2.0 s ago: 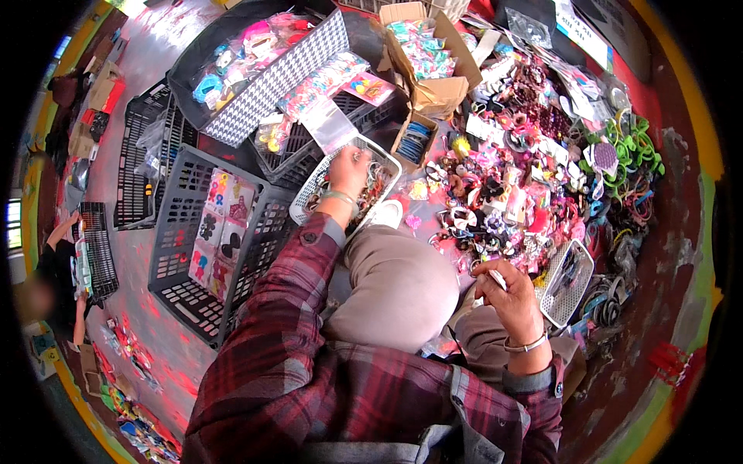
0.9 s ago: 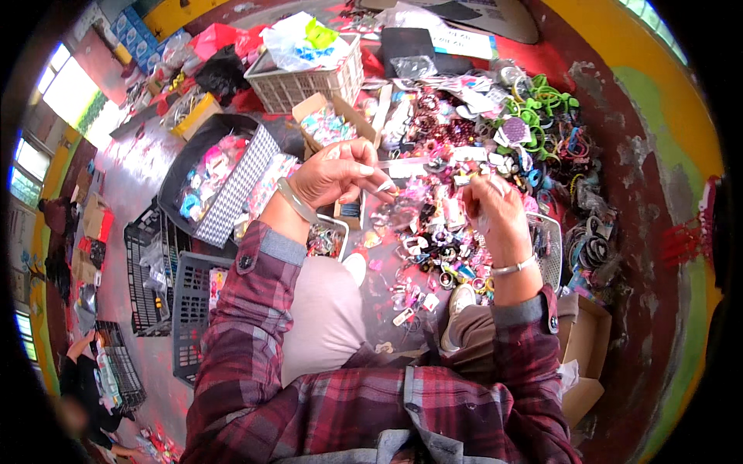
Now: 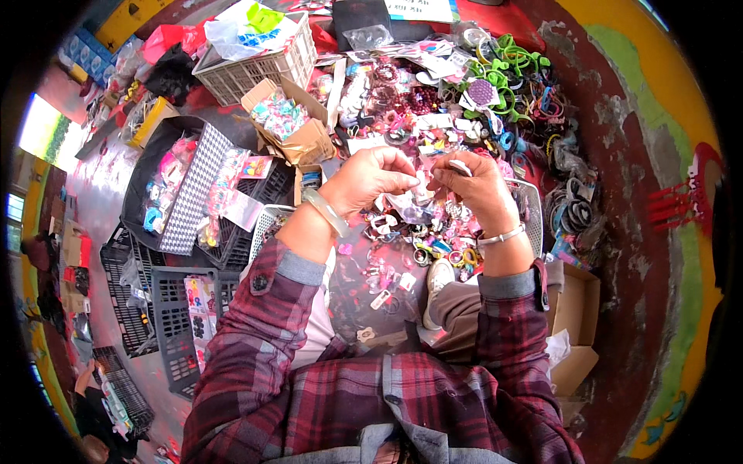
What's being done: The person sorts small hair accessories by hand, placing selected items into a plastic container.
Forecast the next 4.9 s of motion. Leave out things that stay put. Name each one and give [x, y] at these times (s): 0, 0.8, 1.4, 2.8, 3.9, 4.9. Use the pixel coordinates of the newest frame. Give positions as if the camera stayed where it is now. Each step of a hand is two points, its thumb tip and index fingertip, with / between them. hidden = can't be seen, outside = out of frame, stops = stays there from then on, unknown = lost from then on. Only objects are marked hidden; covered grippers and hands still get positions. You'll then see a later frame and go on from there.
small clear plastic bag: [423, 191] [422, 189] [411, 150] [424, 196] [418, 188] [415, 189]
pink fabric hair clip: [460, 167] [461, 164] [461, 146] [462, 185] [450, 179] [441, 180]
left hand: [413, 180]/[415, 175] [412, 181]/[421, 179] [386, 154]/[390, 138] [418, 190]/[414, 186] [404, 176]/[411, 180] [401, 182]/[406, 183]
right hand: [437, 172]/[434, 173] [440, 167]/[435, 167] [460, 141]/[446, 154] [450, 190]/[444, 180] [433, 180]/[431, 169] [428, 183]/[425, 172]

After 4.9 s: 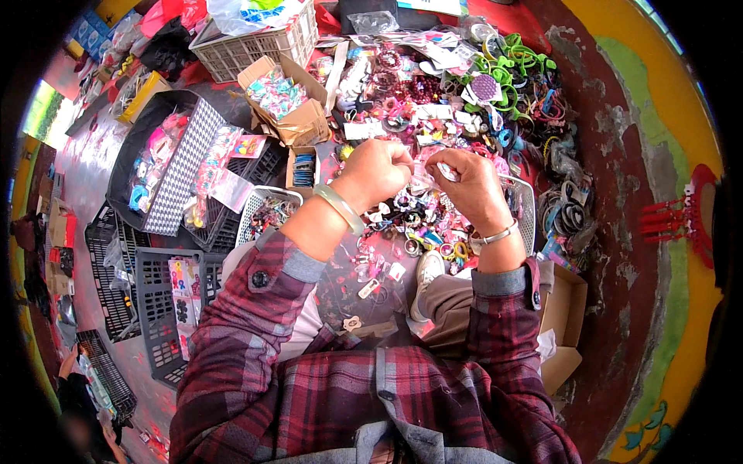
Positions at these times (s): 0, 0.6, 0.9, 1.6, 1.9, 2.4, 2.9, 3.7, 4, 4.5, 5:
small clear plastic bag: [419, 179] [417, 179] [417, 176] [422, 171] [423, 171] [428, 159] [420, 161] [431, 166] [420, 163] [418, 170] [426, 166]
pink fabric hair clip: [447, 172] [469, 160] [458, 169] [431, 166] [425, 175] [424, 185] [417, 176] [423, 189] [412, 184] [416, 178] [419, 173]
left hand: [405, 171]/[409, 172] [402, 167]/[399, 169] [404, 170]/[403, 172] [412, 169]/[418, 165] [416, 165]/[424, 165] [403, 134]/[415, 146] [404, 131]/[414, 134] [403, 133]/[421, 134] [408, 139]/[423, 139] [418, 163]/[431, 161] [419, 156]/[433, 157]
right hand: [433, 174]/[431, 162] [485, 134]/[465, 126] [474, 140]/[470, 135] [442, 155]/[444, 148] [437, 155]/[443, 134] [460, 150]/[451, 132] [449, 152]/[443, 146] [472, 139]/[457, 142] [451, 147]/[450, 135] [430, 161]/[428, 150] [474, 142]/[474, 140]

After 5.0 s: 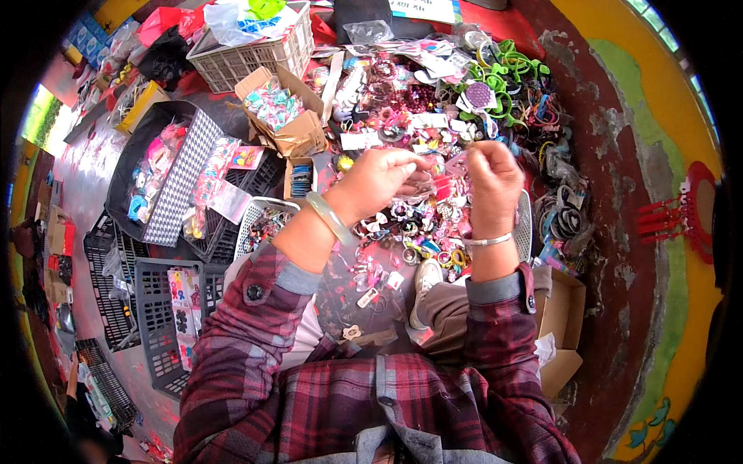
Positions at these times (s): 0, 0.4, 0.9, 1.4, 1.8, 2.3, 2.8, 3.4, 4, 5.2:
small clear plastic bag: [423, 176] [374, 160] [388, 159] [415, 181] [416, 180] [396, 166] [420, 179] [425, 176] [425, 184] [425, 189]
pink fabric hair clip: [416, 183] [368, 172] [380, 172] [408, 196] [409, 196] [389, 179] [414, 195] [417, 190] [421, 197] [421, 197]
left hand: [415, 167]/[429, 167] [358, 126]/[370, 126] [365, 125]/[382, 126] [397, 148]/[416, 150] [390, 142]/[407, 146] [368, 126]/[384, 130] [398, 150]/[414, 153] [399, 150]/[415, 142] [394, 142]/[406, 145] [422, 176]/[422, 181]
right hand: [469, 151]/[469, 150] [501, 167]/[497, 161] [433, 205]/[434, 198] [458, 162]/[451, 152] [467, 161]/[455, 158] [481, 159]/[482, 149] [459, 160]/[452, 151] [463, 164]/[457, 151] [469, 168]/[456, 165] [436, 185]/[441, 179]

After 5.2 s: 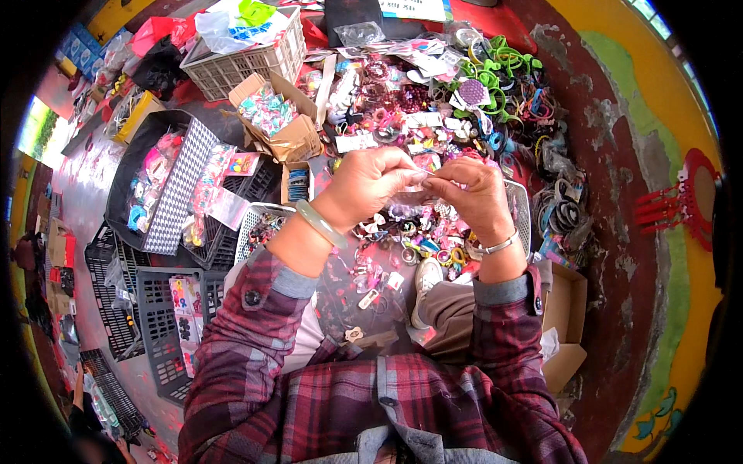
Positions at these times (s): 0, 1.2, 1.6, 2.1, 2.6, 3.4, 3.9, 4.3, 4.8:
small clear plastic bag: [418, 189] [424, 169] [419, 188] [416, 187] [166, 175] hidden hidden hidden hidden
pink fabric hair clip: [414, 197] [416, 182] [414, 202] [412, 195] [171, 183] hidden hidden hidden hidden
left hand: [414, 176]/[415, 181] [399, 159]/[409, 175] [405, 181]/[409, 189] [403, 179]/[402, 184] [154, 180]/[161, 175] [135, 191]/[137, 203] [126, 185]/[127, 186] [199, 211]/[206, 209] [240, 124]/[253, 133]
right hand: [429, 184]/[434, 178] [476, 152]/[460, 155] [465, 156]/[448, 156] [464, 146]/[450, 155] [427, 142]/[418, 155] [391, 178]/[390, 188] [391, 204]/[387, 206] [425, 283]/[423, 282] [429, 329]/[432, 325]

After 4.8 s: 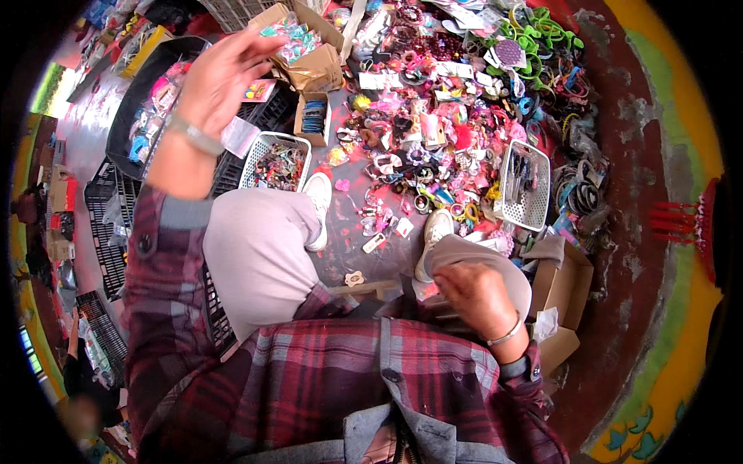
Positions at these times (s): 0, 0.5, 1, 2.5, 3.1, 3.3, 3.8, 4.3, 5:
dark brown and navy hair tie: hidden [365, 138] [365, 138] [365, 138] [373, 127] [363, 121] [361, 124] [350, 129] [345, 154]
left hand: [256, 36]/[270, 45] [331, 163]/[329, 165] [339, 169]/[331, 157] [347, 143]/[346, 136] [362, 140]/[362, 139] [354, 136]/[358, 132] [365, 135]/[370, 126] [346, 128]/[353, 124] [345, 148]/[346, 145]
right hand: [442, 281]/[445, 278] [451, 282]/[455, 275] [463, 273]/[462, 258] [460, 278]/[459, 263] [458, 276]/[459, 262] [459, 276]/[459, 261] [463, 279]/[463, 265] [458, 277]/[460, 266] [458, 275]/[458, 261]

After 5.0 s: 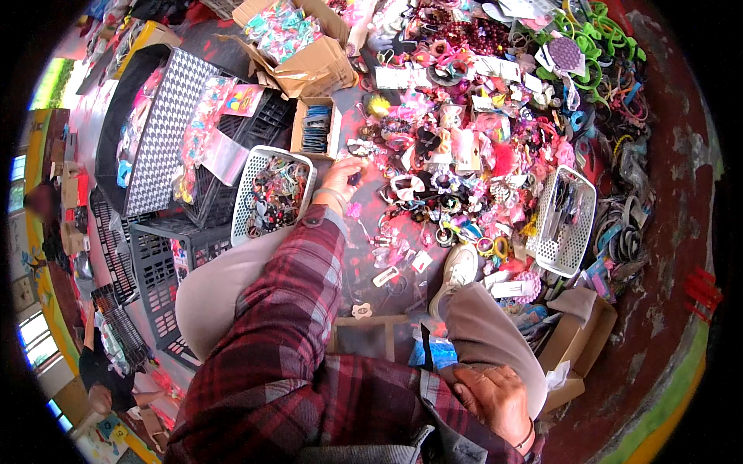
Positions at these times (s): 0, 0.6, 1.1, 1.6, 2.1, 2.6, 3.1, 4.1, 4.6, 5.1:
hair clip on white card: hidden hidden [400, 148] [390, 162] hidden hidden hidden hidden hidden hidden
yellow hair clip with pink decoration: hidden hidden hidden [413, 173] [416, 158] [459, 198] [427, 297] hidden hidden [481, 288]
crumpled white tissue: [557, 376] [557, 376] [557, 376] [557, 376] [557, 376] [557, 376] [545, 352] [469, 257] [480, 223] [548, 205]
left hand: [356, 163]/[359, 159] [388, 146]/[387, 141] [384, 163]/[384, 151] [392, 179]/[389, 172] [417, 168]/[414, 168] [462, 181]/[483, 193] [449, 282]/[480, 280] [438, 364]/[449, 362] [426, 350]/[431, 350] [431, 351]/[450, 334]
right hand: [460, 388]/[464, 374] [463, 385]/[467, 372] [459, 394]/[464, 381] [460, 395]/[466, 380] [456, 392]/[462, 381] [620, 430]/[621, 419] [542, 375]/[548, 373] [469, 373]/[479, 381] [477, 301]/[505, 327] [554, 278]/[553, 259]

